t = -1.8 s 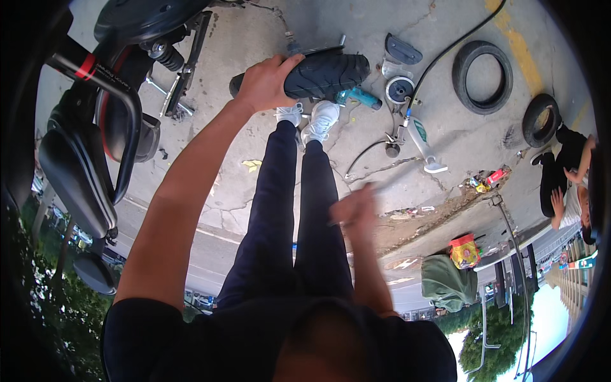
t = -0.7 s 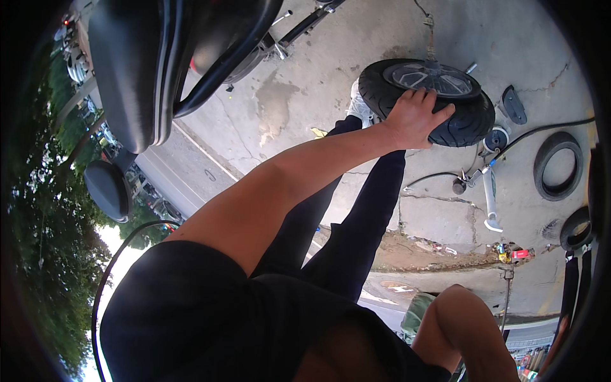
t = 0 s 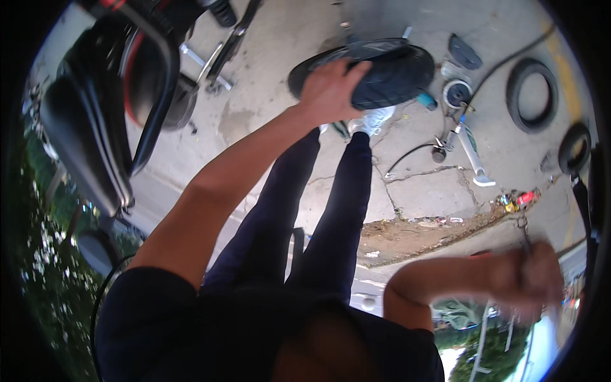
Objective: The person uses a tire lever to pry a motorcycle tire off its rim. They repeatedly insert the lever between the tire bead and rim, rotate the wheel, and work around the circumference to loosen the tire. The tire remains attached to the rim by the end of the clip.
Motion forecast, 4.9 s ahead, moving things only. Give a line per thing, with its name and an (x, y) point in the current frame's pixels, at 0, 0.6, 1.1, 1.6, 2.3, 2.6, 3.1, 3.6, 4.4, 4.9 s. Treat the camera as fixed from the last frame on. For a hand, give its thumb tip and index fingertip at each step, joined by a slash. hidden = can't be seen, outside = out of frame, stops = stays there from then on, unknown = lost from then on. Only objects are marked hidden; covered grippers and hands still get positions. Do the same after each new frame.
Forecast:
scooter wheel with black tire: (365, 74) (385, 63) (372, 55) (370, 53) (365, 53) (370, 51) (370, 52) (372, 65) (369, 52) (355, 56)
long metal tire lever: (525, 267) (408, 84) (336, 76) (328, 47) (336, 71) (338, 85) (354, 109) (404, 124) (352, 91) (281, 136)
left hand: (362, 108)/(367, 63) (387, 71)/(406, 27) (370, 42)/(384, 1) (374, 38)/outside (375, 19)/(350, 11) (374, 30)/(348, 20) (361, 47)/(338, 35) (373, 73)/(349, 57) (385, 37)/(347, 26) (310, 79)/(312, 19)
right hand: (547, 282)/(537, 278) (385, 113)/(367, 114) (331, 115)/(318, 122) (313, 76)/(289, 83) (332, 98)/(318, 114) (337, 108)/(326, 120) (357, 135)/(350, 152) (421, 149)/(425, 165) (356, 119)/(350, 119) (283, 172)/(280, 163)

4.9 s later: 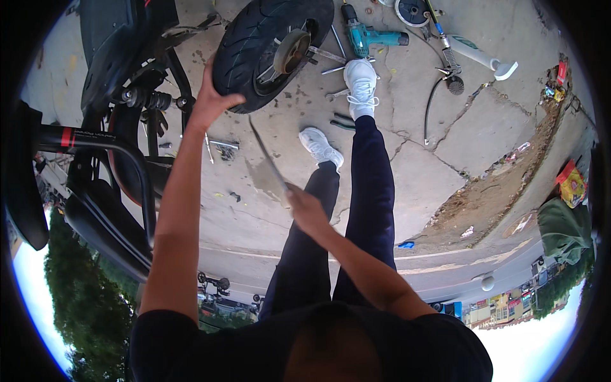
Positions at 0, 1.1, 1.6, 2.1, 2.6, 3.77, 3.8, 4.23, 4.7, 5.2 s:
scooter wheel with black tire: (273, 50) (271, 46) (272, 49) (269, 59) (268, 58) (272, 53) (271, 55) (267, 62) (271, 55) (262, 59)
long metal tire lever: (270, 160) (298, 128) (312, 119) (300, 131) (300, 130) (287, 132) (286, 132) (268, 128) (268, 121) (303, 113)
left hand: (248, 96)/(218, 52) (260, 71)/(222, 43) (264, 104)/(225, 77) (266, 93)/(236, 84) (226, 90)/(228, 69) (212, 68)/(225, 60) (213, 67)/(226, 60) (260, 75)/(227, 46) (264, 67)/(229, 47) (256, 71)/(223, 54)
right hand: (289, 192)/(287, 186) (323, 158)/(316, 149) (331, 157)/(328, 148) (326, 164)/(322, 155) (325, 163)/(321, 148) (301, 162)/(300, 144) (301, 164)/(301, 146) (267, 168)/(276, 148) (266, 165)/(275, 141) (323, 147)/(319, 132)

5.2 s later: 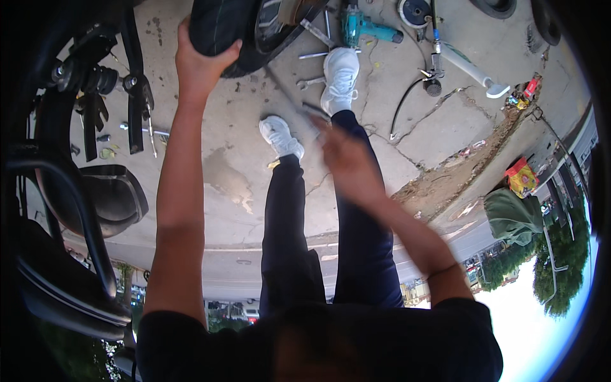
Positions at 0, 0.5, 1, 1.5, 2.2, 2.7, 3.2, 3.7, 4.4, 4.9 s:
scooter wheel with black tire: (253, 29) (261, 18) (264, 8) outside (266, 1) (264, 10) (260, 16) (278, 26) (263, 21) (257, 28)
long metal tire lever: (296, 103) (306, 97) (295, 89) (340, 73) (288, 13) (274, 52) (295, 77) (355, 80) (339, 8) (232, 158)
left hand: (243, 42)/(200, 15) (240, 40)/(198, 15) (238, 40)/(194, 34) (202, 42)/(180, 13) outside outside outside/(202, 18) (234, 23)/(232, 38) (220, 2)/(218, 28) outside/(204, 9)
right hand: (321, 148)/(312, 128) (336, 136)/(331, 118) (322, 118)/(315, 106) (349, 139)/(343, 144) (295, 44)/(288, 78) (296, 81)/(293, 102) (322, 97)/(325, 111) (393, 105)/(403, 116) (407, 17)/(377, 3) (233, 197)/(221, 198)

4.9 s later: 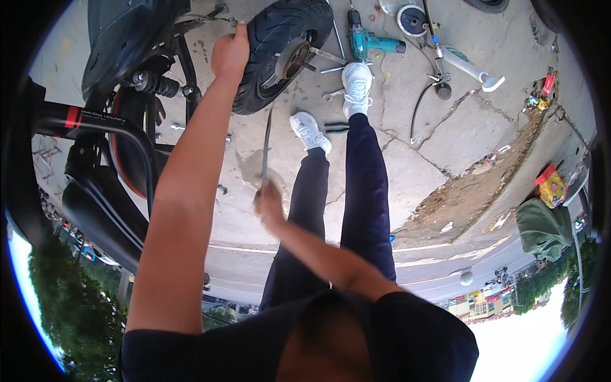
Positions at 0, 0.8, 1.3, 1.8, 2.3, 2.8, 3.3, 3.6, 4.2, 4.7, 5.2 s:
scooter wheel with black tire: (280, 53) (277, 55) (277, 56) (272, 61) (269, 60) (271, 49) (264, 52) (265, 51) (271, 39) (272, 35) (268, 40)
long metal tire lever: (265, 151) (271, 131) (280, 121) (254, 127) (290, 104) (263, 121) (302, 123) (303, 112) (307, 113) (291, 49) (287, 54)
left hand: (244, 24)/(239, 39) (254, 65)/(229, 27) (253, 76)/(231, 43) (255, 66)/(231, 43) (254, 56)/(230, 36) (247, 47)/(221, 31) (236, 79)/(218, 63) (235, 67)/(218, 62) (236, 67)/(216, 59) outside outside/(245, 2)
right hand: (264, 181)/(256, 182) (285, 163)/(283, 144) (291, 154)/(290, 136) (253, 165)/(257, 148) (314, 127)/(306, 115) (271, 156)/(273, 141) (319, 152)/(317, 138) (320, 135)/(316, 126) (323, 137)/(321, 133) (293, 77)/(283, 88) (297, 82)/(292, 95)

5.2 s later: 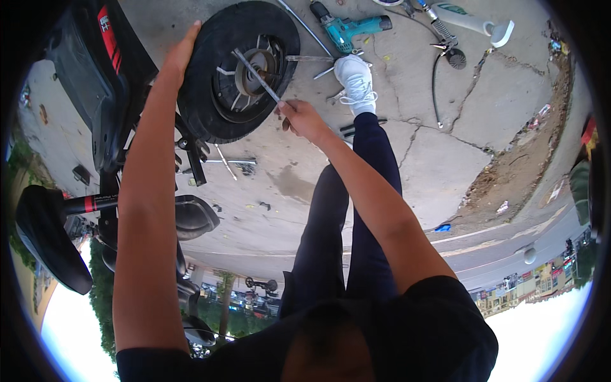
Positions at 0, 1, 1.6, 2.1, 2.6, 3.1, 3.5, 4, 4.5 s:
scooter wheel with black tire: (239, 72) (245, 93) (246, 91) (246, 90) (248, 94) (252, 95) (245, 102) (239, 103) (238, 100)
long metal tire lever: (260, 79) (291, 117) (284, 126) (254, 93) (238, 88) (282, 62) (259, 168) (253, 177) (250, 178)
left hand: (197, 24)/(202, 44) (216, 92)/(220, 100) (221, 95)/(227, 103) (225, 89)/(234, 103) (220, 91)/(230, 105) (204, 83)/(222, 102) (203, 98)/(206, 93) (241, 134)/(202, 123) (236, 125)/(204, 118)
right hand: (279, 105)/(282, 118) (324, 131)/(337, 140) (327, 145)/(351, 159) (310, 83)/(324, 78) (282, 63)/(281, 62) (321, 40)/(318, 33) (284, 199)/(279, 195) (300, 203)/(294, 183) (284, 192)/(284, 179)

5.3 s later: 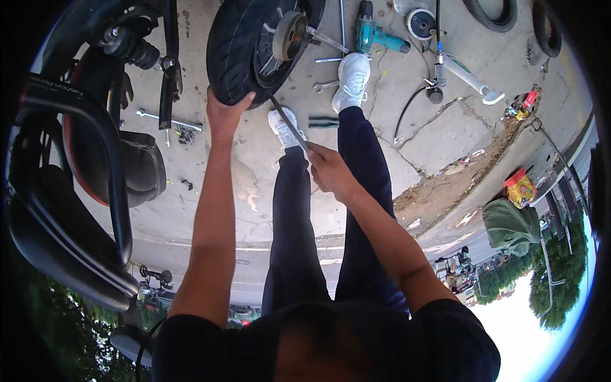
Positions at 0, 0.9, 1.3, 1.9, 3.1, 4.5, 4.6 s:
scooter wheel with black tire: (264, 48) (264, 43) (256, 40) (251, 44) (276, 36) (337, 26) (343, 33)
long metal tire lever: (292, 127) (293, 125) (278, 196) (344, 49) (344, 49) hidden hidden
left hand: (254, 93)/(225, 78) (263, 85)/(228, 74) (248, 82)/(217, 70) (246, 82)/(209, 72) (293, 81)/(251, 80) (301, 88)/(317, 73) (288, 89)/(300, 81)
right hand: (311, 153)/(301, 149) (297, 160)/(293, 167) (297, 225)/(296, 231) (293, 78)/(284, 90) (310, 81)/(320, 81) (384, 49)/(367, 39) (361, 69)/(342, 68)

